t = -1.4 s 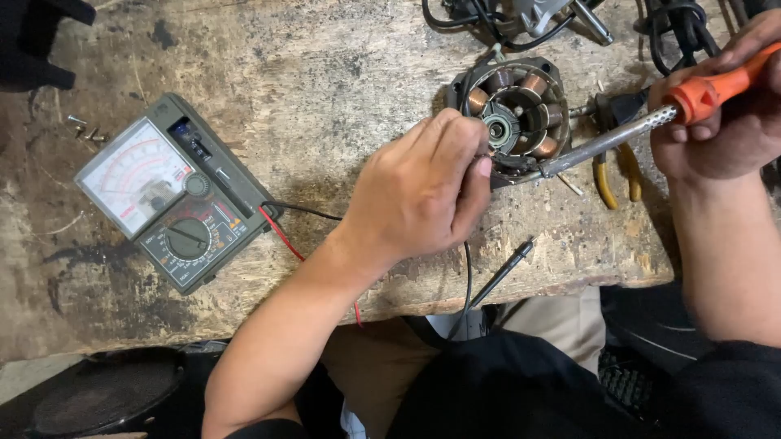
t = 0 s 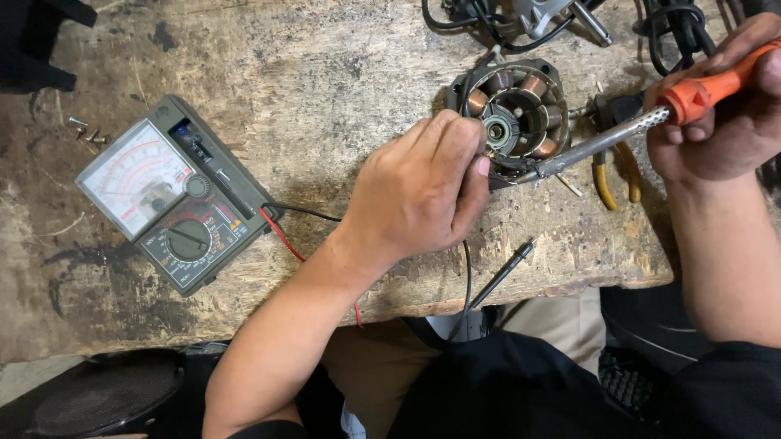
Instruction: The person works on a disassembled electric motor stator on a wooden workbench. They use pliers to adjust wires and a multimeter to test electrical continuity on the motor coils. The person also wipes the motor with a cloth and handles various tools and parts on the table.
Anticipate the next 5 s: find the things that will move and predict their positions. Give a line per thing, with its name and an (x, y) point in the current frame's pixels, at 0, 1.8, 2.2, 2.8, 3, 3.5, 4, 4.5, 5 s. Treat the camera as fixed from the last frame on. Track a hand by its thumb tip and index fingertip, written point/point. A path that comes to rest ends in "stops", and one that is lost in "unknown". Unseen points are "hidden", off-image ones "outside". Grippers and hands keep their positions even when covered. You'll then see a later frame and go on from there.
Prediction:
yellow-handled pliers: (609, 152) (609, 152) (609, 152) (615, 147) (661, 131) (727, 31) (729, 37) (590, 185) (573, 185)
motor stator with copper coils and wires: (511, 121) (486, 122) (486, 122) (506, 121) (510, 123) (508, 119) (511, 121) stops
left hand: (485, 156)/(486, 143) (369, 285)/(339, 250) (371, 283)/(362, 270) (511, 173)/(524, 145) (508, 183)/(510, 160) (523, 195)/(523, 167) (512, 186)/(508, 176) (508, 171)/(498, 173) (514, 175)/(501, 171)

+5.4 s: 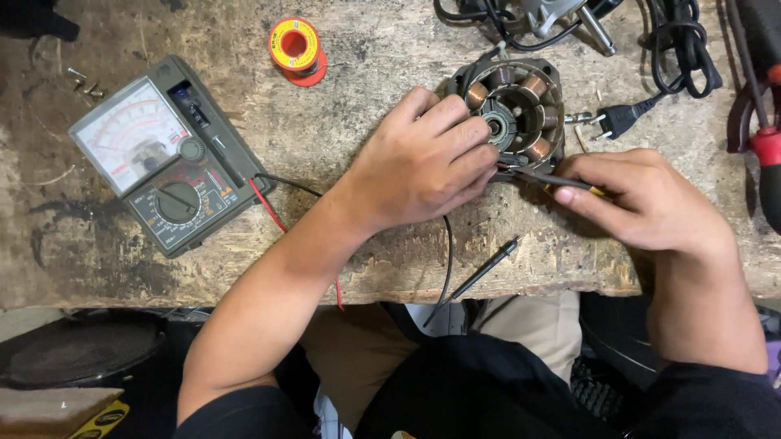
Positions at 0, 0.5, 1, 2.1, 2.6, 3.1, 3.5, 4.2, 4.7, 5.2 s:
yellow-handled pliers: (561, 182) (545, 183) (591, 177) (541, 202) (541, 202) (535, 205) (534, 205) (542, 205) (549, 210) (738, 56)
left hand: (501, 159)/(487, 155) (501, 164)/(486, 158) (493, 155)/(498, 162) (492, 156)/(497, 148) (495, 160)/(495, 148) (494, 160)/(494, 151) (494, 162)/(493, 152) (493, 160)/(498, 150) (492, 158)/(495, 160) (471, 159)/(500, 157)
right hand: (561, 200)/(565, 207) (558, 201)/(563, 212) (583, 225)/(601, 212) (562, 188)/(551, 217) (556, 191)/(565, 222) (553, 194)/(541, 227) (551, 193)/(568, 218) (552, 189)/(566, 219) (556, 191)/(560, 229) outside/(717, 77)

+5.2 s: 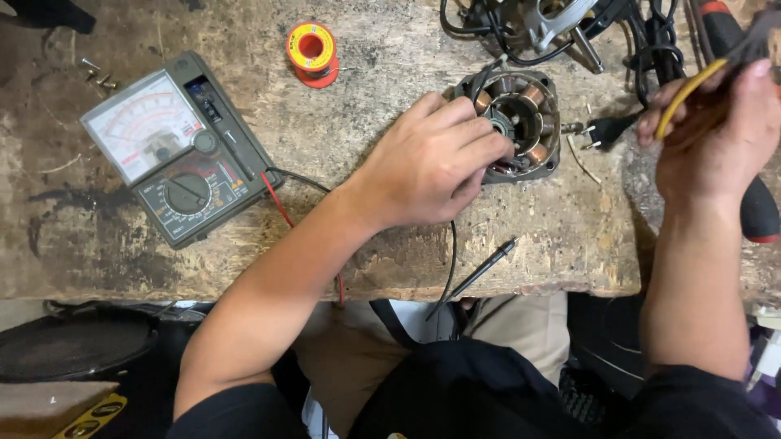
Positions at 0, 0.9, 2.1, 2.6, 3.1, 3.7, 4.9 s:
yellow-handled pliers: (718, 71) (685, 57) (633, 98) stops
left hand: (480, 157)/(508, 154) (495, 168)/(501, 144) (502, 146)/(489, 128) (462, 135)/(503, 131) (436, 152)/(462, 112) (441, 154)/(458, 142) (488, 153)/(472, 137)
right hand: (753, 65)/(698, 90) (687, 70)/(677, 93) (536, 161)/(543, 137) (526, 162)/(537, 150) (527, 162)/(538, 149) (527, 162)/(537, 148) (522, 163)/(525, 150)

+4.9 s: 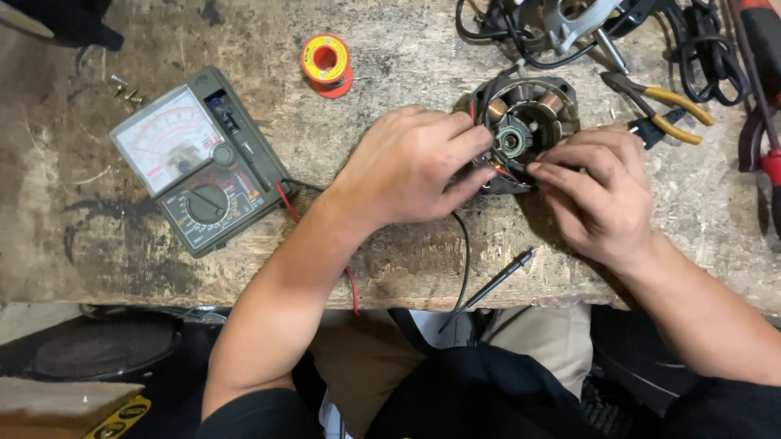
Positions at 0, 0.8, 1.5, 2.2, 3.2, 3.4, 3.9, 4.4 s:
left hand: (496, 168)/(480, 151) (498, 171)/(472, 161) (505, 172)/(506, 158) (503, 169)/(513, 161) (499, 120)/(499, 108) (485, 112)/(484, 116) (454, 115)/(457, 105) (457, 143)/(474, 135)
right hand: (533, 177)/(536, 164) (526, 179)/(536, 167) (524, 185)/(526, 174) (516, 199)/(528, 179) (519, 197)/(531, 180) (520, 193)/(531, 179) (519, 198)/(531, 182) (521, 200)/(532, 183)

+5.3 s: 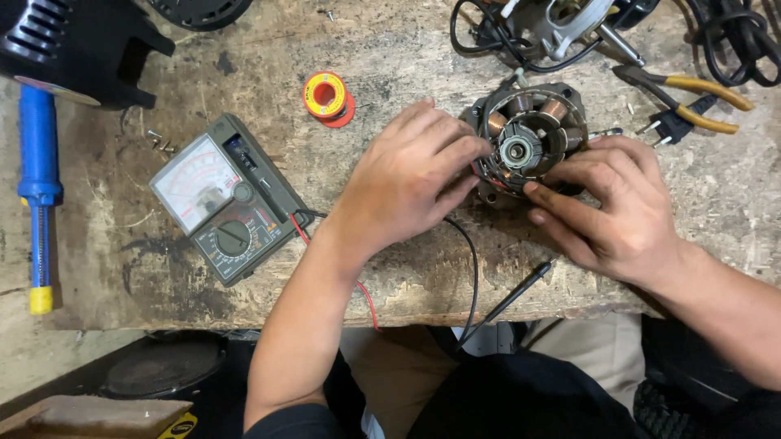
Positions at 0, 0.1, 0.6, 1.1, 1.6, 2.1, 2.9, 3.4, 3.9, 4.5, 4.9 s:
left hand: (479, 175)/(488, 151) (474, 172)/(488, 151) (481, 157)/(486, 155) (482, 155)/(479, 153) (470, 153)/(473, 145) (469, 156)/(473, 151) (471, 159)/(472, 146) (507, 183)/(504, 158) (506, 174)/(496, 165) (518, 182)/(509, 173) (514, 180)/(501, 165)

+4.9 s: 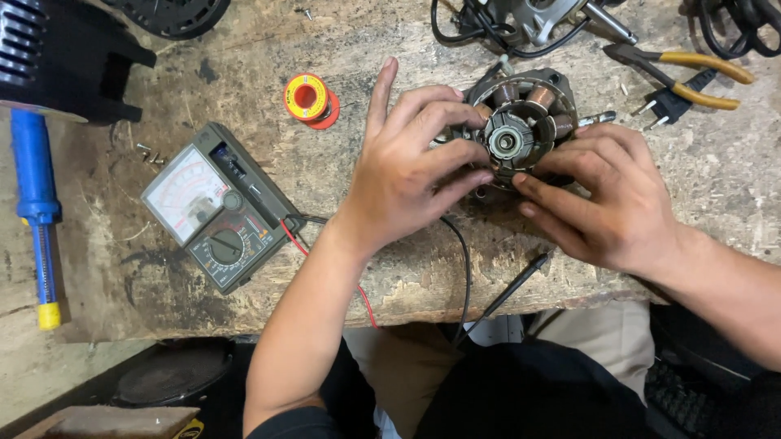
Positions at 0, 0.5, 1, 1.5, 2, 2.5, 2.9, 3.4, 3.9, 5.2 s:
motor stator with copper coils and wires: (520, 127) (516, 131) (505, 139) (511, 136) (511, 136) (508, 138) (508, 138) (508, 136) (504, 137) (512, 132)
left hand: (497, 174)/(483, 159) (487, 172)/(470, 155) (468, 166)/(464, 145) (473, 164)/(457, 154) (471, 167)/(458, 160) (469, 166)/(459, 128) (446, 154)/(454, 115) (450, 161)/(445, 139) (447, 154)/(440, 144) (468, 165)/(464, 131)
right hand: (521, 202)/(526, 180) (500, 221)/(499, 187) (500, 222)/(494, 175) (497, 225)/(499, 174) (496, 226)/(496, 174) (494, 225)/(496, 172) (493, 221)/(497, 168) (494, 220)/(494, 167) (494, 221)/(495, 168) (503, 219)/(507, 171)

